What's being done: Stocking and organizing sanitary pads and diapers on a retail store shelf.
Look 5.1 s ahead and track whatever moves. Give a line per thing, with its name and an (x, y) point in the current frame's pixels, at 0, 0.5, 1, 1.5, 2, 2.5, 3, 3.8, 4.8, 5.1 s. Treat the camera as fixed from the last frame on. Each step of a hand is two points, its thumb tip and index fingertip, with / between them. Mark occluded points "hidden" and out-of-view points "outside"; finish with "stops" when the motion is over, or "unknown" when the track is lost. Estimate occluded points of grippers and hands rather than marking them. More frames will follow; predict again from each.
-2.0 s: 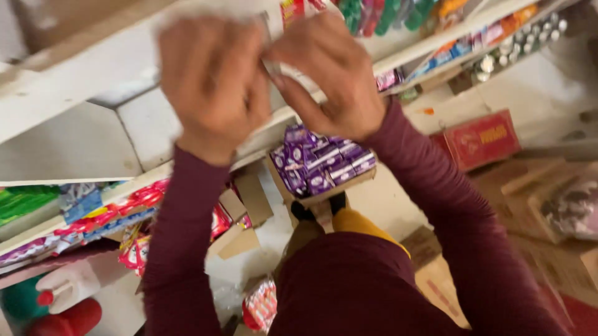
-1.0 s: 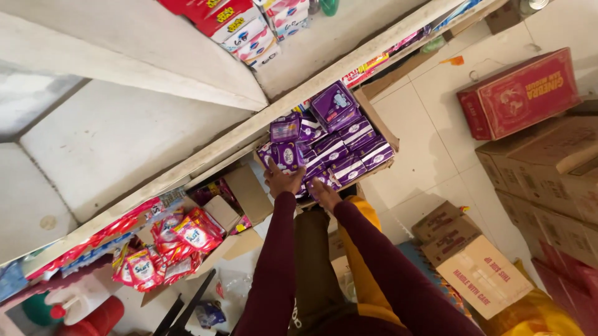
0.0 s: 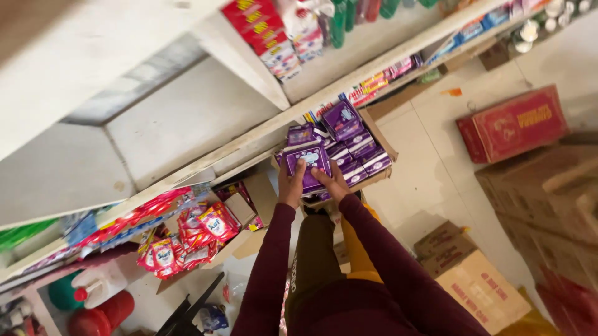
purple sanitary pad pack: (307, 166) (273, 198) (257, 212) (237, 205) (236, 206) (231, 205) (214, 213) (219, 223) outside outside
left hand: (300, 161)/(288, 148) (269, 194)/(249, 166) (209, 186)/(230, 180) (195, 237)/(193, 176) (213, 210)/(212, 173) (206, 203)/(208, 171) (167, 187)/(177, 161) (182, 203)/(200, 167) unknown
right hand: (313, 169)/(321, 157) (286, 178)/(284, 142) (279, 156)/(258, 167) (287, 136)/(254, 145) (282, 152)/(265, 146) (281, 153)/(257, 144) (247, 188)/(262, 183) (240, 193)/(240, 151) outside outside

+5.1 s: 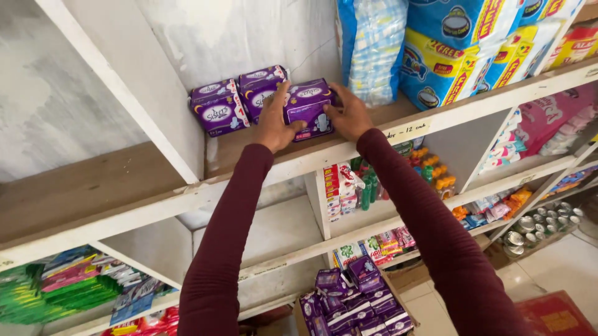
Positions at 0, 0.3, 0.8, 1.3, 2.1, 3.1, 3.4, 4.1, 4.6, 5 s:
purple sanitary pad pack: (309, 109) (313, 101) (323, 90) (323, 82) (323, 82) (327, 90) (324, 84) (313, 94) (318, 93) (327, 84)
left hand: (307, 126)/(287, 82) (296, 120)/(282, 109) (299, 129)/(296, 95) (303, 123)/(298, 93) (302, 108)/(310, 85) (311, 117)/(295, 76) (305, 99)/(300, 57) (296, 86)/(300, 55) (310, 117)/(296, 102) (318, 103)/(305, 87)
right hand: (324, 106)/(330, 80) (333, 100)/(344, 92) (351, 101)/(347, 84) (344, 103)/(342, 80) (360, 85)/(364, 78) (355, 97)/(350, 75) (334, 93)/(353, 74) (313, 113)/(341, 82) (329, 111)/(338, 96) (340, 104)/(352, 83)

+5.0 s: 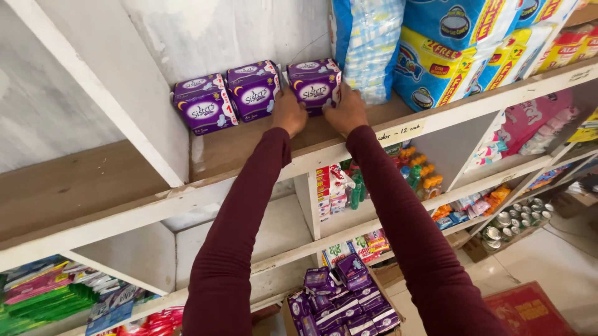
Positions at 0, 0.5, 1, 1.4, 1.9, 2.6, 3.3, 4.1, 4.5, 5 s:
purple sanitary pad pack: (313, 86) (308, 76) (304, 74) (302, 72) hidden hidden hidden hidden (325, 77) (325, 77)
torn purple sanitary pad pack: (317, 279) (317, 279) (317, 279) (317, 279) (317, 279) (317, 279) (323, 257) (355, 259) (342, 247) (323, 250)
left hand: (304, 105)/(290, 88) (297, 105)/(289, 89) (301, 111)/(297, 86) (303, 116)/(295, 83) (285, 143)/(273, 128) (337, 263)/(333, 248) (319, 272)/(318, 244) (355, 255)/(336, 228) (324, 230)/(331, 227) (289, 242)/(303, 231)
right hand: (327, 107)/(339, 85) (314, 108)/(323, 78) (309, 112)/(318, 77) (313, 111)/(315, 78) unknown

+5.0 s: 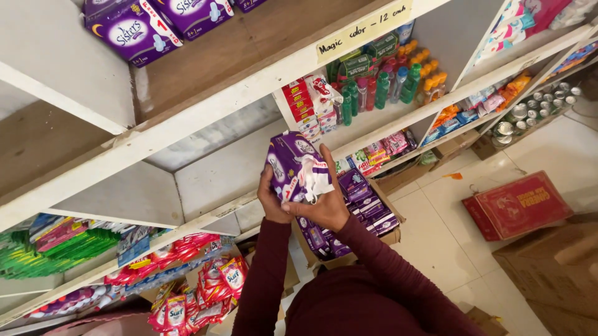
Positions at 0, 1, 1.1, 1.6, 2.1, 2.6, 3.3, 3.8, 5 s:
torn purple sanitary pad pack: (298, 169) (388, 44) outside outside outside outside outside stops
left hand: (266, 166)/(281, 153) (322, 180)/(304, 145) (323, 181)/(311, 148) (325, 24)/outside outside outside (386, 5)/outside (317, 207)/(313, 195) (356, 187)/(344, 163)
right hand: (287, 207)/(324, 145) (388, 79)/(423, 22) (400, 33)/outside outside outside outside (366, 117)/(378, 94) (355, 226)/(355, 223) (373, 275)/(373, 272)

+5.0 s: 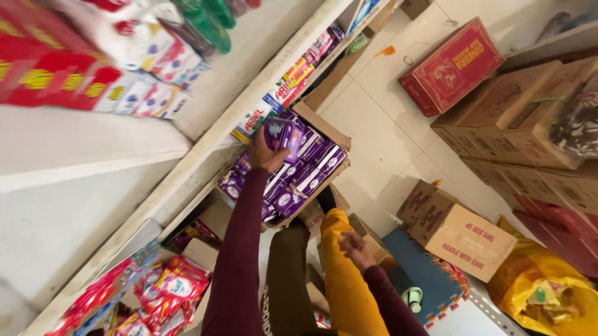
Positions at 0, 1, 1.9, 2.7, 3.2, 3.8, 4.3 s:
purple sanitary pad pack: (282, 140) outside hidden hidden hidden hidden hidden
left hand: (288, 150)/(261, 123) outside/(115, 266) unknown
right hand: (340, 240)/(340, 233) (197, 303)/(206, 237) outside outside unknown

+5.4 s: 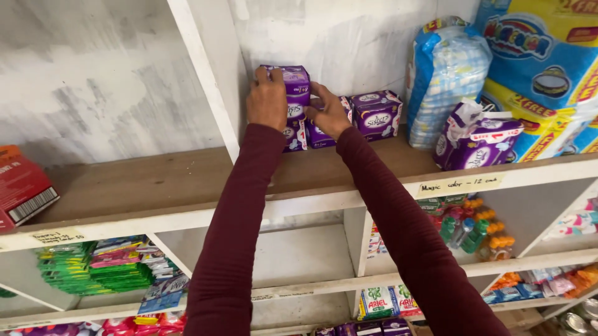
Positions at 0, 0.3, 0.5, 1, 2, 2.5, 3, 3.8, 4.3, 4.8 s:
purple sanitary pad pack: (288, 91) (285, 92) (284, 91) (283, 94) (298, 60) (284, 81) (271, 96) (273, 92) (273, 92) hidden
left hand: (273, 88)/(271, 75) (273, 103)/(271, 72) (273, 105)/(272, 72) (270, 89)/(270, 67) (301, 81)/(297, 29) (276, 95)/(258, 86) (272, 124)/(262, 98) (284, 139)/(277, 114) (286, 132)/(285, 119) (311, 162)/(312, 147)
right hand: (304, 109)/(306, 81) (307, 113)/(309, 98) (306, 113)/(309, 100) (306, 121)/(309, 102) (302, 102)/(322, 73) (295, 104)/(314, 76) (294, 118)/(300, 88) (299, 124)/(288, 107) (311, 116)/(301, 99) (376, 287)/(377, 277)

